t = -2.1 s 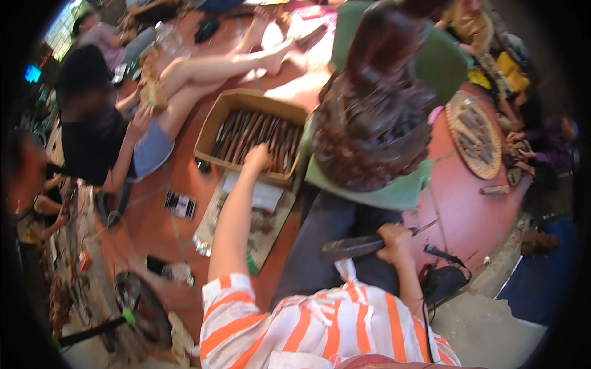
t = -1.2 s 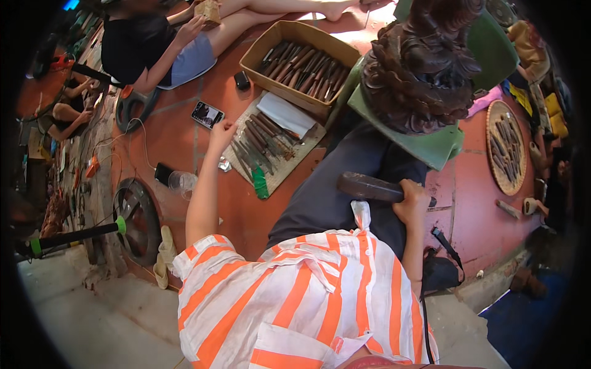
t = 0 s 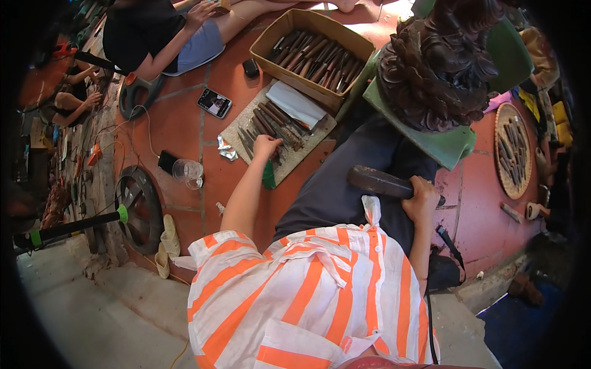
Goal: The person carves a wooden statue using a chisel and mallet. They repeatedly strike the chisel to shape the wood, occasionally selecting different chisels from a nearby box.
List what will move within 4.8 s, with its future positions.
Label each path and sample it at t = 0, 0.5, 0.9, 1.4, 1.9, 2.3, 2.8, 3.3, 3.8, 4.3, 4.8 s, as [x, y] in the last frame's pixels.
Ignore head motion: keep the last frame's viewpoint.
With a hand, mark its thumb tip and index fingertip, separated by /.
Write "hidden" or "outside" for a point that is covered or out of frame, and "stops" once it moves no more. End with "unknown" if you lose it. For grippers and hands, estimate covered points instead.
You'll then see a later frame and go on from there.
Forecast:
thin wooden-handled chisel: hidden hidden hidden hidden hidden hidden hidden hidden hidden [348, 88] [342, 58]
left hand: [281, 141]/[277, 146] [280, 140]/[278, 145] [278, 75]/[275, 76] [270, 46]/[270, 45] [295, 53]/[289, 51] [328, 78]/[328, 72] [335, 74]/[333, 67] [329, 76]/[330, 67] [342, 86]/[341, 83] [351, 92]/[344, 88] [344, 69]/[340, 72]

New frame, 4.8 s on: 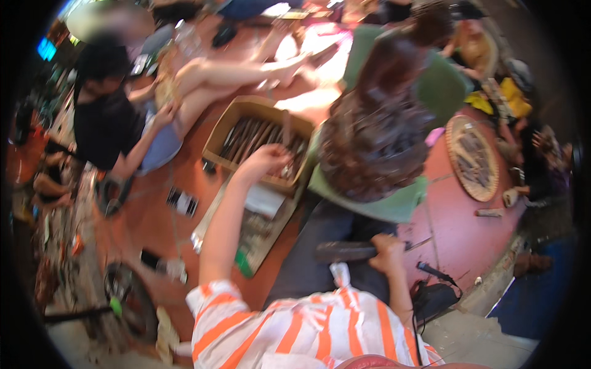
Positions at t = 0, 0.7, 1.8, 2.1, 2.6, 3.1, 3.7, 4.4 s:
dark wooden mallet: [360, 250] [353, 246] [366, 247] [370, 273] [404, 303] [381, 293] [377, 291] [381, 285]
thin wooden-handled chisel: [286, 146] [285, 136] [292, 159] [283, 164] [388, 243] [386, 228] [385, 227] [381, 221]
left hand: [290, 157]/[287, 160] [304, 128]/[303, 132] [305, 157]/[300, 165] [297, 160]/[296, 156] [383, 299]/[376, 281] [385, 270]/[377, 262] [385, 270]/[378, 261] [380, 263]/[376, 256]
right hand: [374, 255]/[376, 246] [366, 251]/[366, 242] [381, 250]/[382, 240] [383, 271]/[385, 263] [395, 278]/[408, 282] [380, 275]/[396, 279] [379, 274]/[394, 278] [396, 261]/[404, 270]

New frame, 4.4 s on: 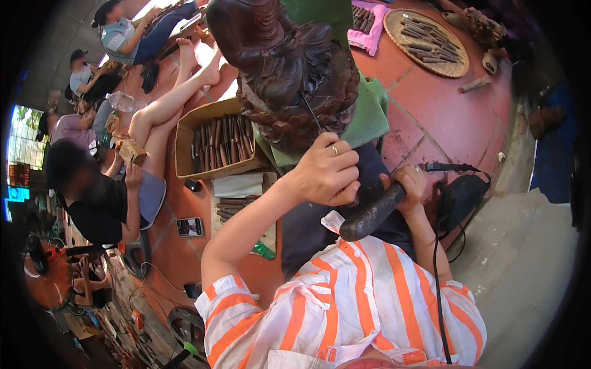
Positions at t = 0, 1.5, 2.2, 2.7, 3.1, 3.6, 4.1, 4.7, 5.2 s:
dark wooden mallet: [380, 207] [362, 209] [372, 223] [362, 208] [378, 224] [371, 221] [365, 218] [367, 229] [355, 215]
thin wooden-handled chisel: [327, 143] [314, 144] [311, 143] [309, 142] [343, 173] [319, 152] stops
left hand: [352, 184]/[342, 179] [334, 188]/[324, 184] [329, 186]/[320, 181] [328, 185]/[318, 180] [371, 207]/[346, 198] [341, 186]/[325, 181] [337, 185]/[322, 181] [336, 179]/[318, 178] [335, 168]/[316, 172]
right hand: [382, 174]/[396, 179] [374, 179]/[388, 189] [372, 183]/[387, 190] [374, 180]/[389, 190] [377, 183]/[393, 191] [374, 187]/[390, 192] stops

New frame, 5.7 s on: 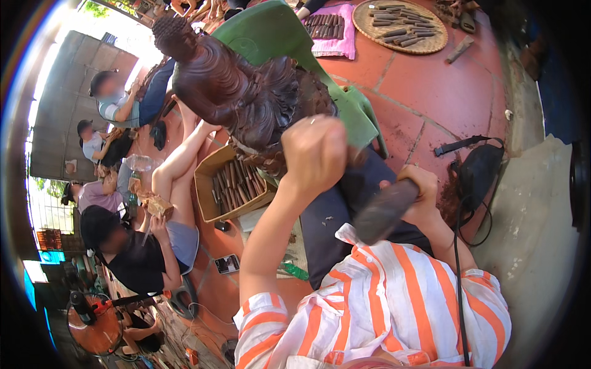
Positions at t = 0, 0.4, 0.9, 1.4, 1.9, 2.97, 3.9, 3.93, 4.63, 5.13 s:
dark wooden mallet: [392, 207] [417, 207] [398, 210] [405, 202] [423, 207] [470, 167] [447, 155] [415, 143] [437, 150] [427, 153]
thin wooden-handled chisel: [319, 148] [347, 167] [319, 165] [326, 157] [315, 157] [327, 158] [316, 141] [317, 140] [305, 149] [290, 160]
left hand: [356, 140]/[333, 148] [382, 174]/[364, 177] [351, 169]/[338, 173] [357, 157]/[343, 164] [337, 153]/[335, 160] [353, 144]/[350, 153] [333, 122]/[337, 136] [332, 121]/[337, 135] outside/[203, 362] outside
right hand: [383, 184]/[401, 187] [390, 183]/[407, 183] [380, 188]/[399, 185] [382, 183]/[401, 183] [386, 189]/[401, 188] [411, 173]/[426, 172] [398, 165]/[413, 168] [397, 164]/[413, 167] [402, 173]/[417, 179] [399, 179]/[407, 176]

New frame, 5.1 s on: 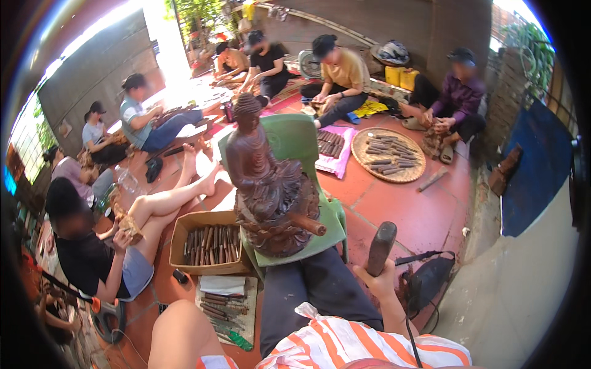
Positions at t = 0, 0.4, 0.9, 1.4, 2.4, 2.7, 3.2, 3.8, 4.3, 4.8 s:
dark wooden mallet: [380, 251] [367, 249] [351, 263] [331, 257] [354, 233] [356, 234] [313, 286] [279, 320] [281, 317] [289, 338]
thin wooden-handled chisel: [297, 220] [297, 220] [292, 219] [288, 218] [263, 222] [265, 227] [273, 234] [272, 239] [266, 236] [267, 231]
left hand: [284, 360]/[289, 312] [263, 313]/[246, 288] [316, 254]/[315, 228] [308, 218]/[298, 222] [242, 215]/[252, 243] [248, 234]/[256, 254] [271, 252]/[263, 260] [272, 258]/[262, 261] [255, 254]/[255, 259] [257, 241]/[258, 252]
right hand: [354, 268]/[361, 268] [349, 268]/[354, 261] [341, 268]/[350, 266] [341, 264]/[350, 261] [350, 261]/[359, 249] [351, 264]/[355, 254] [330, 300]/[335, 284] [306, 334]/[292, 320] [310, 337]/[297, 331] [318, 345]/[301, 339]

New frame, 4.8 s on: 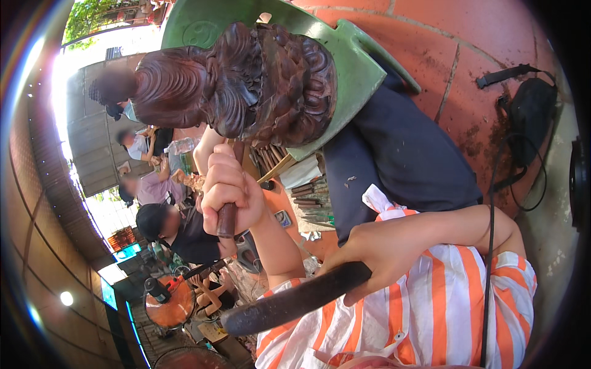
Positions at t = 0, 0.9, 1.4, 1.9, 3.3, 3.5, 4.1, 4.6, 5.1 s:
dark wooden mallet: [312, 294] [313, 277] [312, 280] [296, 254] [305, 282] [299, 257] [288, 248] [308, 289] [306, 282]
thin wooden-handled chisel: [234, 171] [233, 176] [241, 177] [234, 171] [244, 172] [239, 170] [221, 152] [232, 185] [233, 174]
left hand: [213, 212]/[243, 198] [210, 223]/[239, 213] [227, 224]/[249, 211] [212, 216]/[243, 205] [227, 219]/[252, 204] [223, 214]/[250, 199] [188, 185]/[229, 182] [199, 239]/[237, 231] [208, 222]/[243, 207]
right hand: [347, 301]/[336, 285] [349, 293]/[338, 275] [349, 293]/[337, 275] [334, 290]/[326, 273] [342, 294]/[332, 275] [338, 289]/[333, 272] [334, 302]/[326, 283] [351, 304]/[341, 287] [346, 298]/[335, 280]

